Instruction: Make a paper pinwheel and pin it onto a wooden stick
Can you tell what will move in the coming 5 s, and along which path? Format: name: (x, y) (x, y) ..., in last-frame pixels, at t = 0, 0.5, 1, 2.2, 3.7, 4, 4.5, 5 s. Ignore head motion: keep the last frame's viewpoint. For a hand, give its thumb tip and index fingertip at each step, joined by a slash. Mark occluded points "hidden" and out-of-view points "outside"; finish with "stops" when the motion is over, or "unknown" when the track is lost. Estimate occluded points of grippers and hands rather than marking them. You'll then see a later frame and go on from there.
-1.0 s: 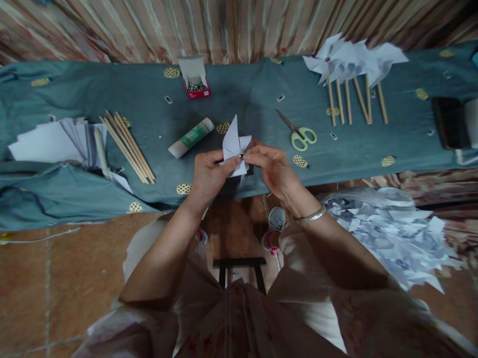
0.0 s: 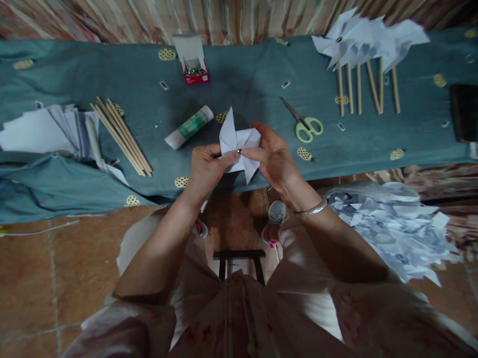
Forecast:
white paper pinwheel: (239, 149) (239, 147) (240, 144) (238, 120) (233, 111) stops
small metal thumbtack: (239, 151) (239, 148) (241, 146) (239, 131) hidden hidden hidden hidden
left hand: (245, 152)/(240, 153) (244, 150)/(239, 155) (247, 146)/(241, 151) (237, 126)/(236, 126) (236, 115)/(234, 116) stops
right hand: (237, 146)/(245, 126) (238, 145)/(248, 125) (239, 143)/(247, 124) (239, 128)/(253, 102) (243, 107)/(241, 130) (243, 109)/(242, 130) stops

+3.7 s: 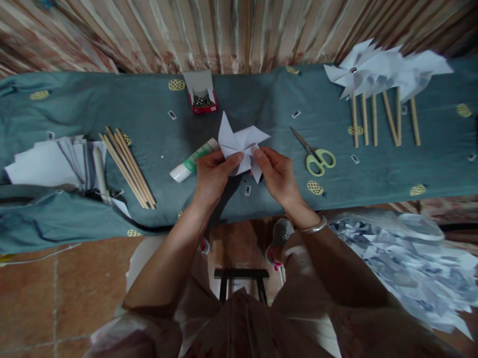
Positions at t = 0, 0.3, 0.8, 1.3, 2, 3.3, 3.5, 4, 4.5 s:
white paper pinwheel: (243, 149) (243, 149) (243, 151) (243, 150) (243, 151) (217, 151) (218, 155) (217, 154) (225, 159)
left hand: (246, 153)/(244, 152) (246, 153)/(242, 152) (246, 154)/(244, 153) (246, 154)/(243, 154) (244, 155)/(242, 154) (220, 156)/(217, 158) (220, 157)/(217, 159) (219, 157)/(218, 159) (227, 163)/(227, 163)
right hand: (254, 148)/(251, 167) (254, 149)/(252, 166) (254, 148)/(253, 169) (255, 149)/(255, 169) (254, 151)/(254, 169) (245, 185)/(237, 187) (246, 185)/(238, 187) (244, 187)/(241, 189) (252, 187)/(249, 194)

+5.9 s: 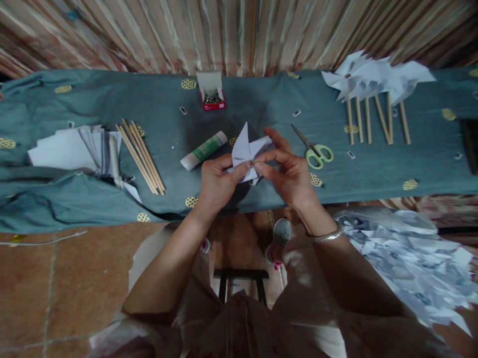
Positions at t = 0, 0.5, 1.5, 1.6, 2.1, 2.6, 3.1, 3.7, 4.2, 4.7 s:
left hand: (253, 162)/(252, 164) (253, 161)/(250, 168) (249, 162)/(249, 164) (250, 162)/(249, 162) (250, 162)/(249, 162) (252, 160)/(250, 158) stops
right hand: (253, 165)/(253, 166) (250, 163)/(249, 165) (246, 164)/(249, 167) (246, 164)/(251, 158) (247, 162)/(253, 153) (249, 160)/(258, 153) (252, 157)/(258, 152) (249, 160)/(255, 152) stops

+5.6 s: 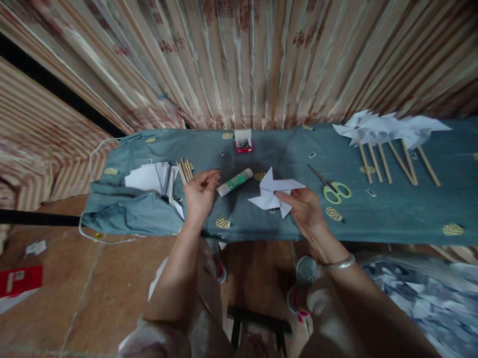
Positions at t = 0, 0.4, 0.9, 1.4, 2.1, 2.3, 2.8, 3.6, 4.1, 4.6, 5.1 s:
white paper pinwheel: (274, 192) (274, 193) (272, 194) (272, 193) (277, 192) (281, 194) (276, 229) (261, 221) (259, 220) (261, 220) (262, 223)
small metal thumbtack: (274, 192) (274, 193) (272, 194) (272, 193) (277, 192) (281, 194) (277, 230) hidden hidden hidden hidden
thin wooden stick: hidden hidden (190, 183) (191, 181) (194, 174) (212, 178) (259, 230) (258, 236) (259, 239) stops
left hand: (218, 174)/(220, 173) (196, 182)/(192, 176) (193, 182)/(193, 179) (197, 181)/(192, 175) (191, 177)/(192, 172) (216, 188)/(215, 184) (263, 237)/(263, 244) (258, 236)/(260, 249) stops
right hand: (274, 192)/(278, 185) (273, 194)/(276, 185) (272, 194)/(275, 186) (273, 194)/(275, 183) (277, 194)/(281, 184) (283, 196)/(285, 186) (279, 230)/(279, 219) (272, 222)/(266, 211) (273, 222)/(262, 209) (274, 227)/(263, 208) (270, 230)/(263, 213)

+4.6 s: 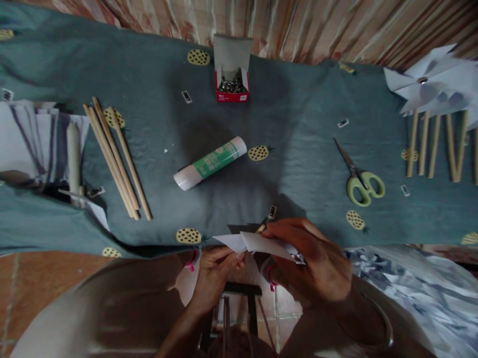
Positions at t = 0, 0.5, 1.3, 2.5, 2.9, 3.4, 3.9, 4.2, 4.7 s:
white paper pinwheel: (255, 244) (256, 248) (258, 227) (252, 217) (252, 216) (251, 218) (265, 220) (295, 203) (338, 172)
small metal thumbtack: hidden hidden (260, 227) (253, 213) (253, 212) (252, 211) (265, 218) (293, 200) (348, 176)
thin wooden stick: (245, 251) (245, 253) (242, 258) (253, 289) (254, 291) (254, 293) (252, 287) (268, 273) (302, 251)
left hand: (245, 251)/(243, 268) (244, 252)/(244, 268) (248, 256)/(248, 257) (267, 287)/(257, 256) (266, 291)/(257, 254) (267, 294)/(258, 256) (270, 288)/(259, 252) (292, 272)/(275, 239) (344, 254)/(308, 218)
right hand: (275, 250)/(264, 231) (268, 255)/(261, 233) (262, 227)/(262, 214) (250, 219)/(251, 207) (252, 213)/(256, 206) (248, 214)/(254, 202) (263, 224)/(264, 200) (294, 207)/(289, 185) (351, 165)/(338, 168)

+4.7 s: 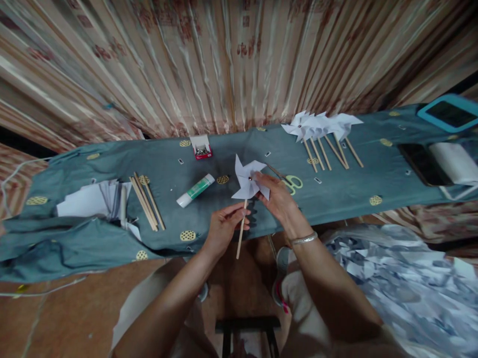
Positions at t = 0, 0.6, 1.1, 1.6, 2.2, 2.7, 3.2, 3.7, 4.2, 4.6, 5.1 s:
white paper pinwheel: (249, 178) (240, 169) (238, 167) (235, 166) (236, 169) (235, 168) (235, 165) (232, 161) (230, 161) (236, 164) (236, 163)
small metal thumbtack: (249, 178) (240, 169) (238, 167) (235, 166) (236, 169) (235, 168) (235, 165) (232, 161) (231, 161) (236, 164) (236, 163)
thin wooden stick: (243, 219) (234, 205) (228, 203) (226, 204) (226, 206) (225, 205) (224, 203) (224, 198) stops
left hand: (253, 210)/(249, 205) (241, 197)/(238, 194) (237, 195)/(233, 192) (235, 195)/(233, 192) (235, 198)/(233, 195) (234, 198)/(231, 194) (232, 198)/(228, 191) stops
right hand: (255, 174)/(256, 177) (248, 175)/(251, 179) (241, 178)/(244, 184) (238, 179)/(243, 184) (252, 168)/(253, 171) (251, 165)/(253, 166) (249, 170)/(253, 172) (236, 181)/(241, 185) (231, 186)/(232, 190) (265, 162)/(268, 163) (253, 172)/(258, 175)

